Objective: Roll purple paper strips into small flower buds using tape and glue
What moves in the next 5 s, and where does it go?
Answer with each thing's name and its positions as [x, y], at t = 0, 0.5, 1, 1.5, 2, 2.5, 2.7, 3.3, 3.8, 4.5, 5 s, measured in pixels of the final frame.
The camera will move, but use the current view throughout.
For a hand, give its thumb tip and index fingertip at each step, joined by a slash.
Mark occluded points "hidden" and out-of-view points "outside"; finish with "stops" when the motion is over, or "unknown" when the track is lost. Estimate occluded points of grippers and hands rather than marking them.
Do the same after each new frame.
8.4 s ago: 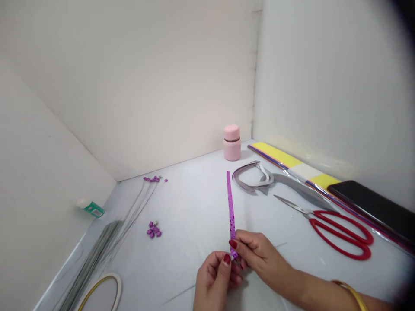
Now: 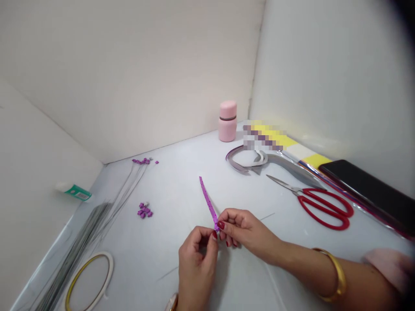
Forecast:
shiny purple paper strip with white back: [211, 210] [208, 211] [201, 214] [196, 215] [190, 216] [200, 216] [214, 231] [214, 229] [212, 225] [217, 224] [214, 230]
left hand: [217, 234]/[221, 241] [215, 231]/[219, 239] [209, 225]/[214, 232] [210, 228]/[215, 238] [205, 226]/[208, 230] [208, 237]/[217, 227] [207, 233]/[213, 233] [211, 234]/[215, 236] [210, 236]/[216, 242] [211, 230]/[210, 219] [218, 231]/[220, 230]
right hand: [218, 225]/[221, 231] [219, 227]/[220, 231] [217, 233]/[215, 237] [218, 233]/[220, 245] [216, 234]/[218, 236] [218, 235]/[216, 241] [218, 230]/[216, 235] [219, 232]/[218, 239] [221, 237]/[220, 243] [219, 222]/[221, 229] [217, 227]/[221, 235]

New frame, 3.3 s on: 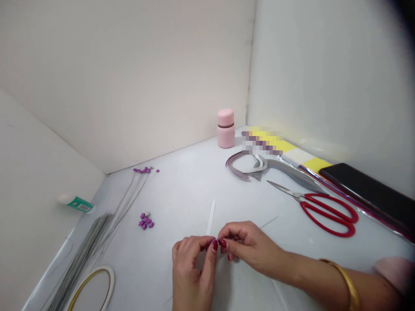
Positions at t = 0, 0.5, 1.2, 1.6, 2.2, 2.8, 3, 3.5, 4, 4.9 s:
left hand: [213, 245]/[217, 246] [212, 246]/[218, 252] [212, 240]/[210, 229] [219, 241]/[221, 240] [216, 240]/[217, 247] [221, 245]/[222, 238] [218, 242]/[219, 238] [217, 241]/[218, 246] [216, 239]/[218, 244] [216, 240]/[216, 247]
right hand: [220, 242]/[220, 249] [222, 247]/[222, 254] [220, 232]/[222, 238] [218, 237]/[223, 245] [219, 241]/[223, 252] [221, 235]/[224, 245] [222, 238]/[224, 248] [222, 243]/[224, 253] [221, 237]/[225, 245] [223, 243]/[227, 254]

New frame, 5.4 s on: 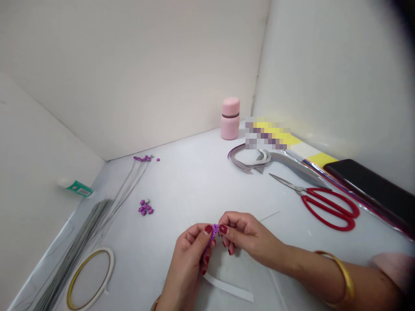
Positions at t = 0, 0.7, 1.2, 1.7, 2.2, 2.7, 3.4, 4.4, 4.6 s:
shiny purple paper strip with white back: [215, 231] [216, 228] [216, 230] [206, 239] [204, 242] [208, 226] [212, 225] stops
left hand: [212, 225]/[217, 238] [214, 229]/[217, 235] [215, 228]/[216, 240] [217, 229]/[218, 241] [217, 231]/[221, 246] [217, 232]/[221, 237] [215, 229]/[220, 243] [216, 236]/[225, 241] [217, 232]/[213, 228]

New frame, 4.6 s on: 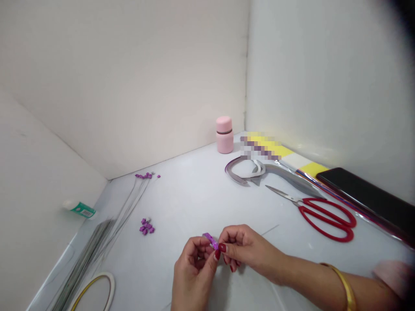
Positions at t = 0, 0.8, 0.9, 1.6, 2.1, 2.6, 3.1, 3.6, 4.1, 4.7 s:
shiny purple paper strip with white back: [213, 243] [212, 244] [212, 244] [223, 255] [219, 253] [215, 250] stops
left hand: [217, 249]/[213, 245] [217, 249]/[218, 256] [218, 250]/[219, 257] [225, 256]/[222, 266] [221, 253]/[220, 262] [215, 251]/[216, 261] [213, 248]/[217, 253] [213, 256]/[219, 258] [215, 248]/[218, 255] [215, 247]/[220, 257]
right hand: [219, 248]/[223, 255] [218, 250]/[222, 255] [218, 250]/[222, 258] [226, 248]/[217, 254] [225, 256]/[223, 264] [219, 258]/[218, 266] [218, 255]/[219, 260] stops

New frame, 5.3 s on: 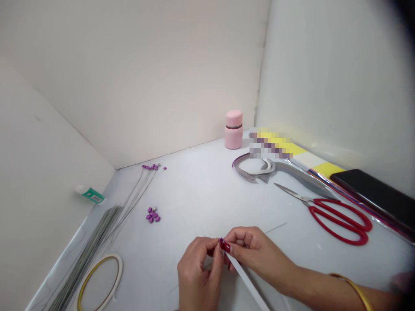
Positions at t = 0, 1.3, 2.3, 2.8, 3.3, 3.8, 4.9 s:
shiny purple paper strip with white back: [228, 253] [228, 249] [223, 243] [222, 243] [227, 249] [224, 240] [224, 256]
left hand: [219, 246]/[225, 249] [224, 242]/[227, 248] [221, 239]/[224, 250] [218, 240]/[221, 248] [217, 247]/[223, 245] [217, 240]/[222, 239] [219, 243]/[223, 252]
right hand: [224, 246]/[224, 256] [225, 241]/[227, 253] [224, 245]/[225, 256] [223, 245]/[225, 253] [224, 243]/[224, 251] [224, 238]/[222, 247] [224, 252]/[228, 263]

